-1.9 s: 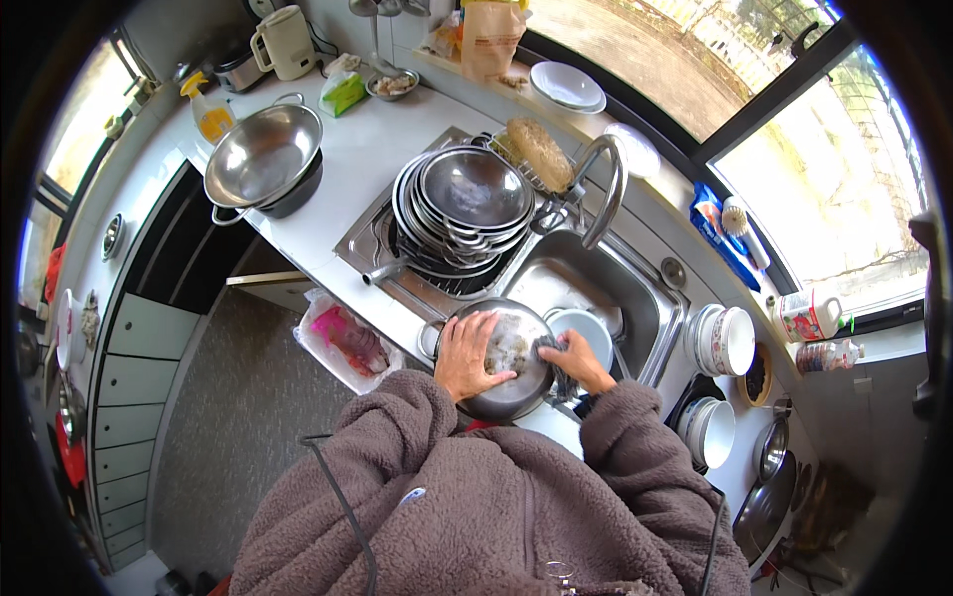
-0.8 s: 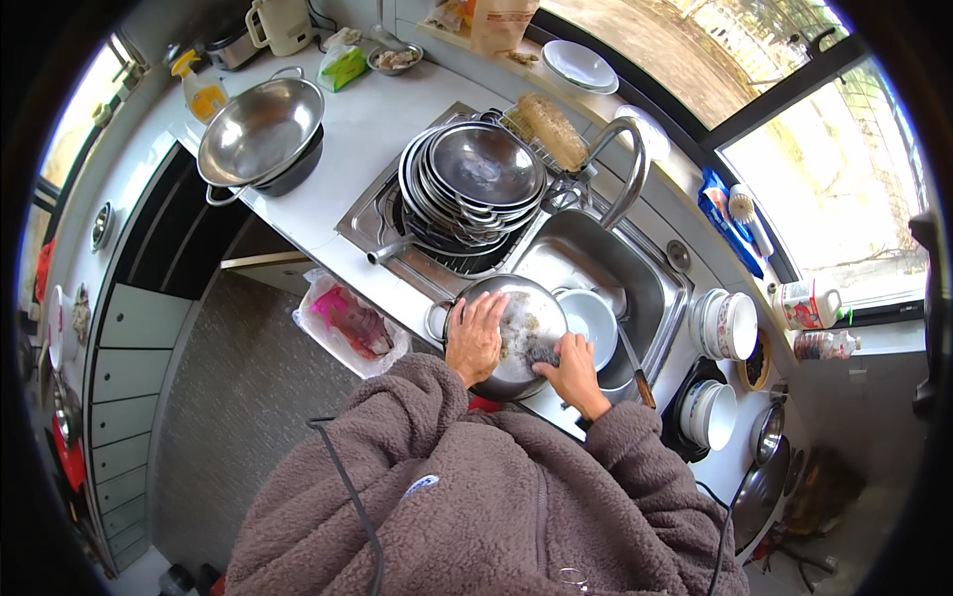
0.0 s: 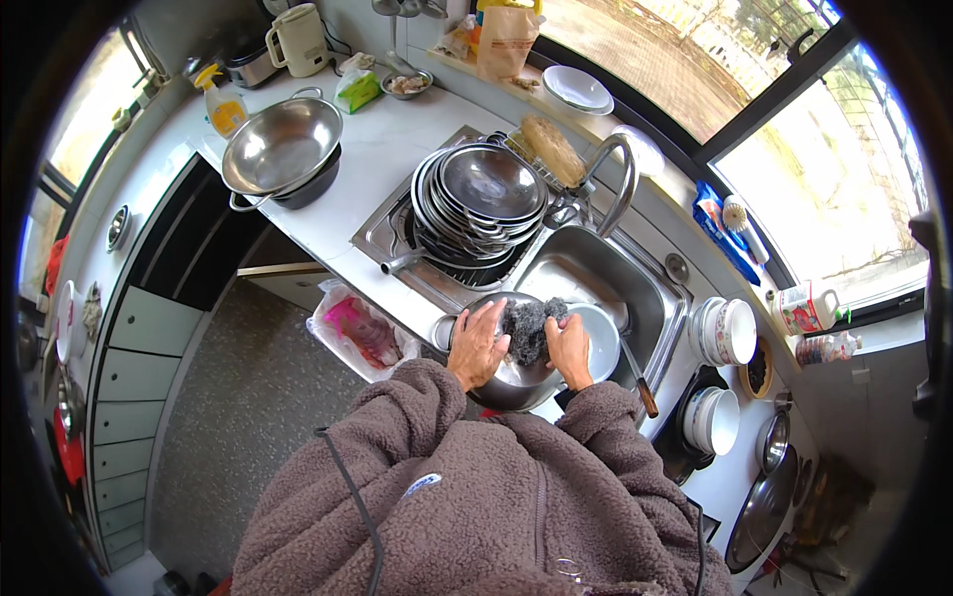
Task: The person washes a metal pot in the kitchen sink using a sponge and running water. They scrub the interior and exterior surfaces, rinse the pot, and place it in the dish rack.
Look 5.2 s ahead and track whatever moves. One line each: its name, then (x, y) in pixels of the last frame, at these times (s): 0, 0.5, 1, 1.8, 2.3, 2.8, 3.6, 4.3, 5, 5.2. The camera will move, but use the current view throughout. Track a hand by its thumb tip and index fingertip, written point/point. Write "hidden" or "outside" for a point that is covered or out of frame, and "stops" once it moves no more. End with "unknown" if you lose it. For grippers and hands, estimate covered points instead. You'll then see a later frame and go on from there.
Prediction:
two-handled steel pot: (509, 350) (511, 355) (511, 338) (511, 325) (507, 327) (516, 322) stops
gray steel wool scrubber: (530, 328) (526, 343) (514, 363) (520, 324) (514, 321) (519, 330) (519, 302) (523, 319) (519, 296) (520, 334)
left hand: (507, 341)/(503, 303) (513, 387)/(521, 328) (486, 384)/(507, 344) (491, 357)/(505, 308) (486, 367)/(499, 305) (496, 359)/(514, 296) (501, 356)/(507, 288) (504, 361)/(508, 296) (508, 359)/(524, 299) (506, 361)/(510, 306)
right hand: (546, 320)/(562, 327) (517, 395)/(537, 330) (524, 390)/(521, 351) (511, 357)/(519, 320) (514, 352)/(514, 319) (528, 359)/(527, 326) (520, 326)/(515, 298) (532, 328)/(549, 297) (520, 317)/(532, 287) (526, 340)/(544, 312)

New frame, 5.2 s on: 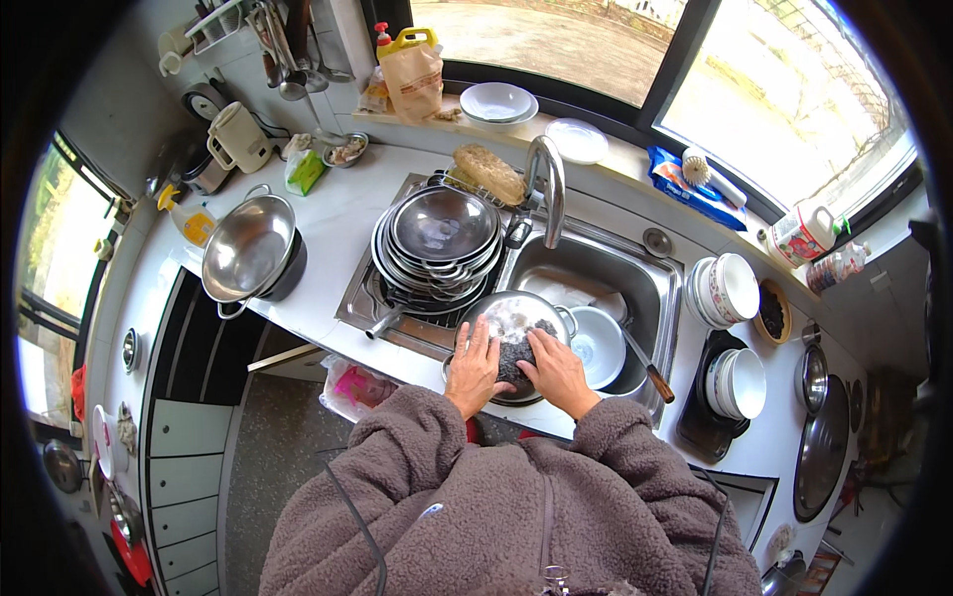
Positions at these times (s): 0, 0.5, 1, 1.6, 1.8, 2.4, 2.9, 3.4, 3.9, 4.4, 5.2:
two-handled steel pot: (512, 346) (513, 345) (521, 343) (518, 343) (517, 344) (519, 345) (527, 346) (530, 351) (532, 358) (525, 358) (532, 370)
gray steel wool scrubber: (514, 359) (514, 357) (516, 348) (497, 332) (495, 315) (489, 324) (492, 328) (502, 327) (531, 356) (519, 355) (522, 353)
left hand: (509, 388)/(496, 336) (509, 387)/(495, 332) (503, 376)/(501, 325) (500, 366)/(468, 314) (504, 369)/(461, 314) (509, 368)/(460, 309) (511, 363)/(461, 307) (516, 362)/(467, 306) (514, 374)/(531, 329) (506, 372)/(510, 356) (511, 351)/(515, 346)
right hand: (521, 364)/(530, 332) (516, 354)/(539, 326) (525, 358)/(543, 325) (510, 336)/(506, 315) (504, 330)/(500, 310) (505, 330)/(504, 308) (516, 325)/(512, 308) (525, 323)/(525, 310) (551, 361)/(542, 337) (540, 355)/(532, 332) (543, 361)/(542, 349)

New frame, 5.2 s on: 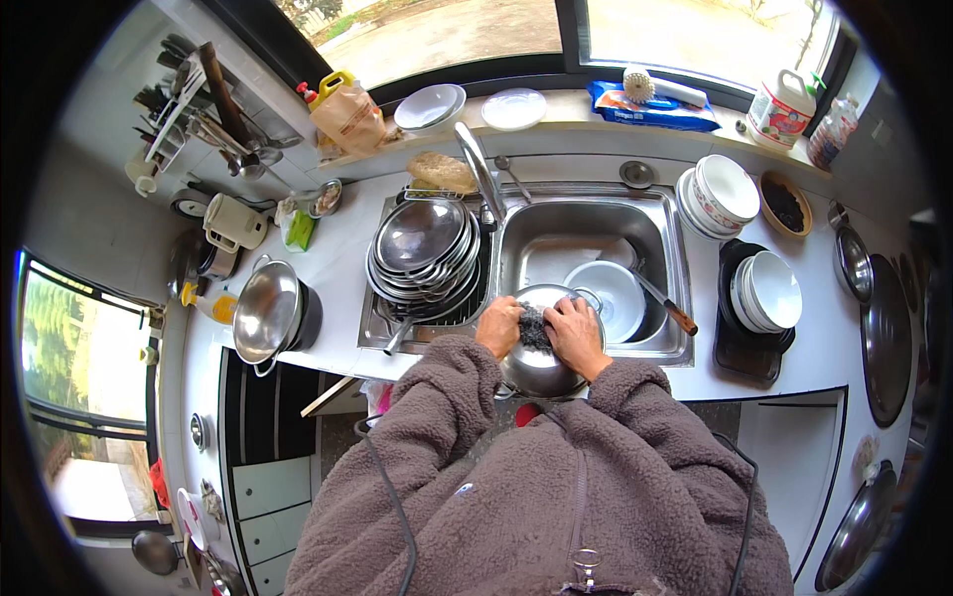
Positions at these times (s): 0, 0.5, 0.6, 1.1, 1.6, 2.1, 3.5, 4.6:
two-handled steel pot: (546, 341) (565, 345) (570, 346) (569, 339) (555, 344) (533, 307) (518, 298) (502, 305)
gray steel wool scrubber: (532, 328) (542, 328) (547, 331) (543, 316) (542, 332) (523, 296) (532, 275) (518, 266)
left hand: (521, 329)/(524, 322) (528, 327)/(532, 322) (530, 329)/(533, 327) (498, 365)/(493, 359) (493, 348)/(512, 348) (499, 307)/(505, 323) (493, 301)/(491, 315) (474, 321)/(479, 331)
right hand: (554, 330)/(549, 318) (559, 327)/(558, 320) (562, 326)/(560, 319) (567, 319)/(549, 297) (544, 351)/(545, 323) (523, 310)/(525, 286) (523, 279)/(545, 269) (507, 262)/(532, 254)

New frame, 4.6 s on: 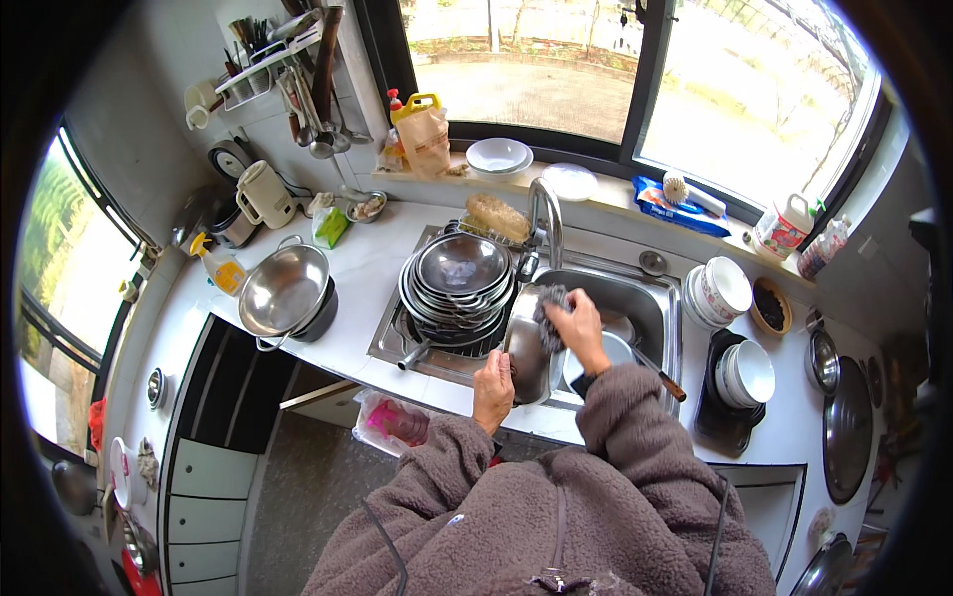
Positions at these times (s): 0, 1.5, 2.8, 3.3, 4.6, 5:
two-handled steel pot: (532, 344) (555, 344) (551, 375) (545, 384) (508, 389) (501, 394)
gray steel wool scrubber: (551, 314) (564, 307) (554, 361) (590, 356) (509, 412) (488, 408)
left hand: (505, 352)/(504, 363) (529, 347)/(528, 357) (506, 355)/(505, 364) (491, 365)/(491, 377) (503, 414)/(500, 389) (507, 412)/(494, 387)
right hand: (544, 308)/(564, 308) (557, 303)/(577, 298) (549, 356)/(551, 325) (591, 348)/(588, 350) (548, 358)/(555, 358) (544, 354)/(548, 375)

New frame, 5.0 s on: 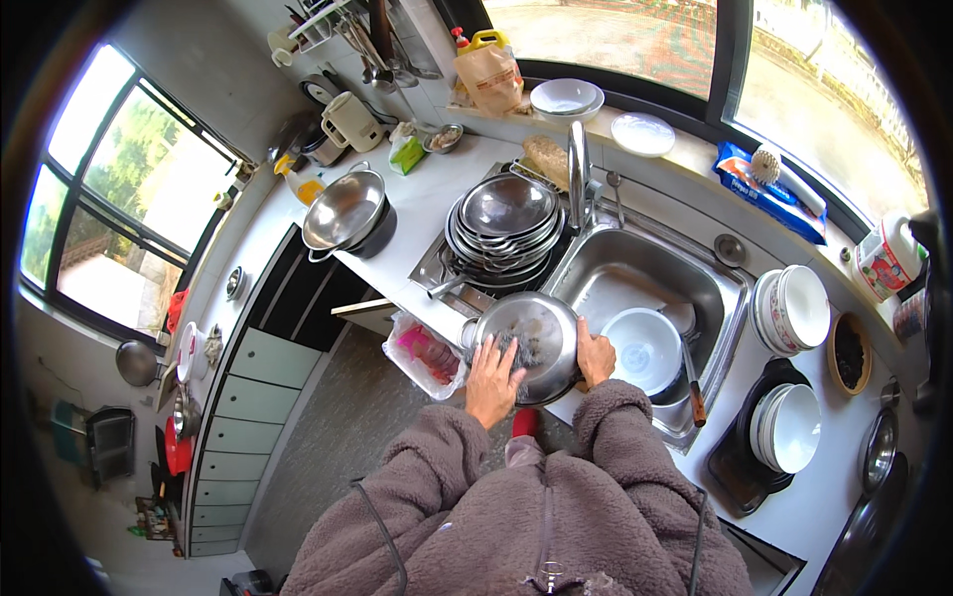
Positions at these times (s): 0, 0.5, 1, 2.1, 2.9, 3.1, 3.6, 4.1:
gray steel wool scrubber: (499, 358) (490, 332) (495, 357) (506, 347) (542, 323) (543, 323) (535, 335) (548, 382)
left hand: (517, 367)/(511, 338) (504, 348)/(501, 339) (502, 356)/(504, 346) (510, 343)/(510, 332) (549, 327)/(549, 320) (545, 325)/(543, 319) (544, 340)/(546, 332) (554, 362)/(556, 354)
right hand: (580, 318)/(586, 342) (583, 338)/(585, 337) (581, 336)/(583, 341) (588, 337)/(586, 343) (600, 337)/(592, 354) stops

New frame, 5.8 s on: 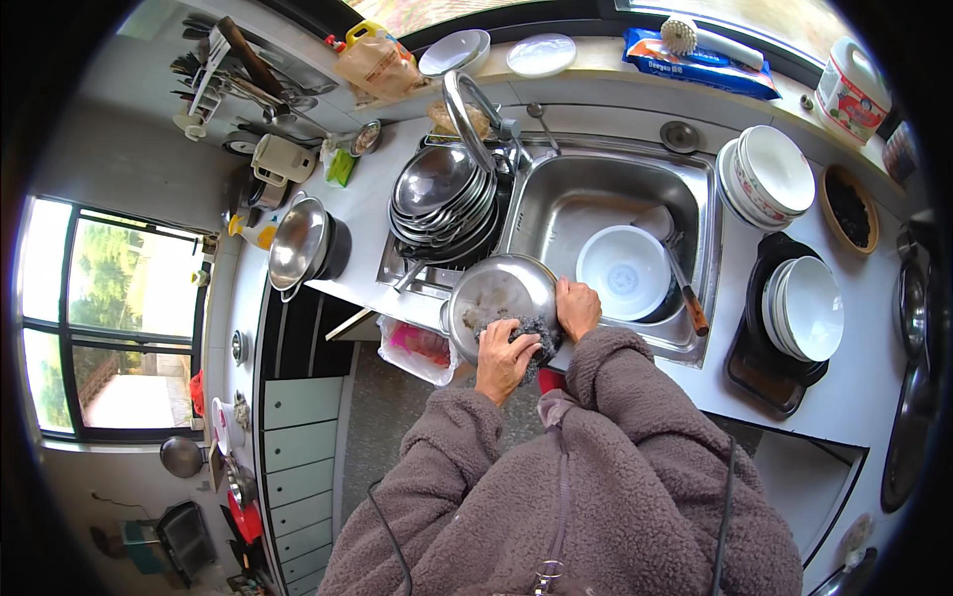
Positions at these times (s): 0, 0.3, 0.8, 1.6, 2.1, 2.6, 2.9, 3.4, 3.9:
two-handled steel pot: (506, 310) (505, 310) (507, 292) (523, 297) (519, 317) (517, 320) stops
gray steel wool scrubber: (535, 341) (541, 309) (535, 320) (486, 343) (497, 329) (479, 322) (466, 320) (474, 337) (443, 332)
left hand: (538, 347)/(534, 340) (549, 295)/(542, 293) (550, 326)/(542, 323) (464, 326)/(461, 329) (504, 318)/(496, 309) (487, 326)/(483, 324) (483, 320)/(480, 318) (481, 335)/(478, 331) (475, 326)/(473, 325)
right hand: (558, 275)/(564, 293) (550, 275)/(562, 299) (561, 270)/(564, 296) (580, 272)/(583, 294) (557, 281)/(562, 259) (527, 305)/(513, 279) (527, 306)/(514, 279) unknown

